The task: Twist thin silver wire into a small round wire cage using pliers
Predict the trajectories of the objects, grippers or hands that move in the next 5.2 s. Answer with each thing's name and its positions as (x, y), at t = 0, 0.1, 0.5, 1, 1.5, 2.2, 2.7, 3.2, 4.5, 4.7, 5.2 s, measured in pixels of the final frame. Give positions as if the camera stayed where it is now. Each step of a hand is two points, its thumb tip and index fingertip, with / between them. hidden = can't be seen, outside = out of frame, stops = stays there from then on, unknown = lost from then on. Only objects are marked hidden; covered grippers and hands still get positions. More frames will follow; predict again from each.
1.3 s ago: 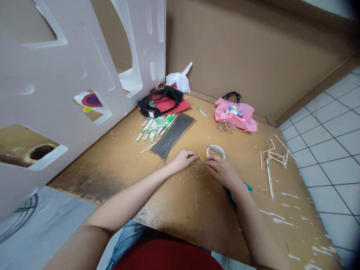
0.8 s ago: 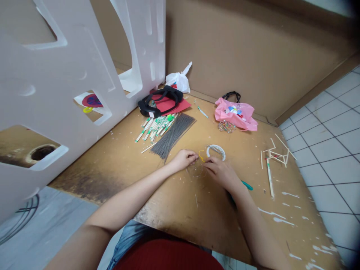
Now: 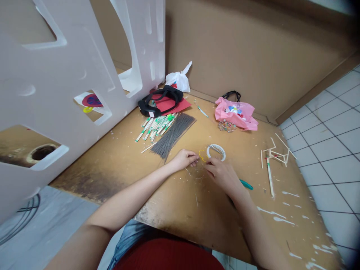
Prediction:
thin silver wire cage: (197, 167) (197, 166) (201, 169) (206, 163) stops
left hand: (200, 158)/(199, 162) (200, 158)/(199, 163) (202, 160)/(205, 161) (204, 155)/(200, 156) (203, 154)/(199, 155) (203, 158)/(203, 157) (204, 157)/(201, 157) (205, 158)/(203, 159) (204, 164)/(203, 164) (204, 167)/(203, 168) (202, 163)/(204, 163)
right hand: (208, 169)/(205, 172) (208, 170)/(205, 172) (210, 166)/(206, 168) (215, 156)/(213, 155) (212, 157)/(208, 155) (212, 157)/(209, 156) (211, 159)/(213, 150) (212, 159)/(211, 160) (215, 158)/(211, 158) (212, 160)/(209, 161) (211, 160)/(208, 160)

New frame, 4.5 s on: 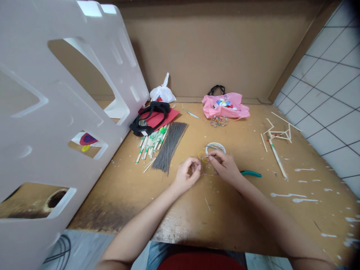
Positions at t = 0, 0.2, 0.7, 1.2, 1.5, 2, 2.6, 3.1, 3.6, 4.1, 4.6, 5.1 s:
thin silver wire cage: (205, 164) (205, 165) (204, 165) (204, 165) (203, 165) (198, 167) (199, 171) (201, 174) (202, 175) (202, 176) (200, 175) (199, 176)
teal-handled needle-nose pliers: (243, 173) (243, 173) (243, 173) (243, 173) (243, 173) (243, 173) (243, 173) (243, 173) (243, 173) (243, 173) (237, 178) (245, 176)
left hand: (200, 167)/(199, 167) (202, 170)/(201, 171) (198, 166)/(201, 166) (198, 166)/(202, 167) (197, 160)/(196, 163) (192, 154)/(192, 157) (193, 155)/(194, 157) (195, 158)/(196, 160) (197, 160)/(198, 160) (196, 159)/(197, 159) (193, 156)/(193, 158) (193, 158)/(195, 158)
right hand: (210, 158)/(207, 159) (208, 160)/(206, 162) (207, 160)/(204, 161) (208, 161)/(206, 162) (207, 161)/(204, 162) (201, 164)/(199, 162) (203, 166)/(201, 166) (206, 171)/(203, 169) (207, 173)/(205, 170) (217, 172)/(215, 166) (248, 190)/(238, 174) (255, 186)/(248, 171)

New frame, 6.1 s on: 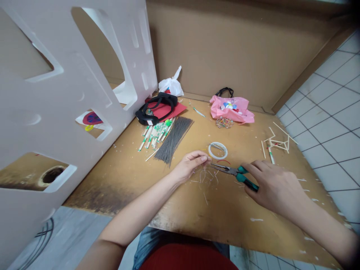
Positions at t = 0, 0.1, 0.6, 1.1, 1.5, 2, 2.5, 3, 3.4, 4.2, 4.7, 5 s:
teal-handled needle-nose pliers: (238, 174) (238, 174) (240, 178) (242, 177) (241, 178) (234, 174) (230, 173) (232, 173) (229, 170) (225, 171) stops
left hand: (206, 158)/(209, 159) (207, 158)/(209, 159) (207, 159)/(210, 161) (202, 153)/(203, 153) (201, 154)/(202, 155) (202, 151)/(209, 156) (203, 153)/(213, 157) (207, 154)/(205, 161) (205, 153)/(203, 162) stops
right hand: (246, 180)/(245, 171) (246, 181)/(245, 172) (250, 187)/(247, 182) (252, 187)/(252, 182) (252, 188)/(252, 184) (243, 183)/(241, 173) (239, 180)/(234, 170) (239, 181)/(235, 172) (230, 177)/(234, 166) (229, 174)/(231, 163) stops

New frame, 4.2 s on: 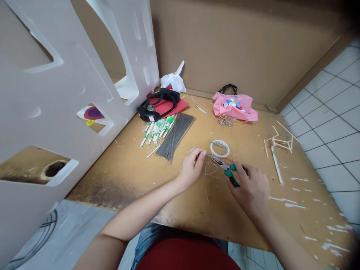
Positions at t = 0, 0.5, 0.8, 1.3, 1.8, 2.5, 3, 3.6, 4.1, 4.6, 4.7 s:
thin silver wire cage: (211, 166) (210, 165) (210, 166) (212, 166) (210, 165) (209, 165) (209, 164) (205, 157) (207, 159) (212, 169) (214, 171)
teal-handled needle-nose pliers: (228, 170) (227, 170) (228, 170) (230, 169) (226, 170) (226, 170) (225, 170) (235, 174) (227, 171) (246, 173) (246, 173)
left hand: (205, 152)/(205, 160) (205, 151)/(205, 159) (206, 152)/(206, 159) (206, 152)/(205, 161) (204, 151)/(204, 160) (204, 152)/(204, 160) (203, 151)/(203, 160) (200, 145)/(200, 151) (202, 146)/(204, 151) (209, 156)/(208, 158) (209, 161)/(206, 161)
right hand: (231, 173)/(234, 161) (230, 174)/(232, 162) (232, 174)/(233, 161) (233, 175)/(235, 161) (230, 175)/(232, 162) (230, 177)/(229, 164) (229, 177)/(230, 164) (236, 183)/(233, 171) (226, 176)/(228, 167) (221, 163)/(215, 161) (222, 167)/(216, 165)

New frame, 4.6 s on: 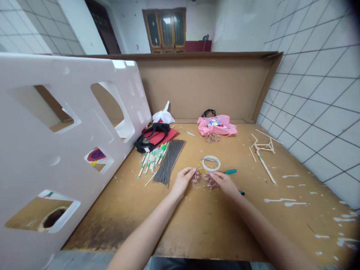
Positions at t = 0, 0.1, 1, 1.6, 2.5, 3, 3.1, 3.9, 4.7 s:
thin silver wire cage: (203, 181) (205, 182) (208, 180) (207, 186) (203, 184) (207, 189) (207, 189) (205, 193) (206, 194)
left hand: (197, 169)/(198, 172) (198, 173)/(197, 174) (202, 186)/(198, 167) (212, 200)/(207, 172) (207, 195)/(202, 172) (210, 199)/(209, 176) (211, 200)/(206, 174) (200, 188)/(205, 182) (209, 190)/(207, 186)
right hand: (209, 173)/(205, 174) (211, 176)/(207, 177) (213, 175)/(212, 180) (212, 179)/(210, 178) (213, 175)/(210, 179) (208, 184)/(206, 187) (209, 183)/(206, 185) (209, 191)/(204, 187) (207, 189)/(202, 184)

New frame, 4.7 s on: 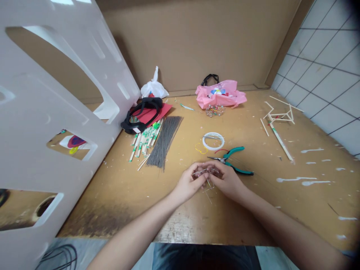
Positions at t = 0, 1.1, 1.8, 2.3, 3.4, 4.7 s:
thin silver wire cage: (206, 179) (209, 175) (207, 168) (209, 169) (205, 173) (205, 177)
left hand: (210, 175)/(208, 170) (201, 166)/(204, 168) (198, 165)/(195, 160) (198, 165)/(196, 163) (196, 167)/(197, 162) (198, 171)/(201, 169)
right hand: (208, 174)/(201, 167) (212, 168)/(209, 163) (216, 163)/(212, 159) (217, 164)/(210, 157) (210, 166)/(206, 164) (211, 167)/(206, 167)

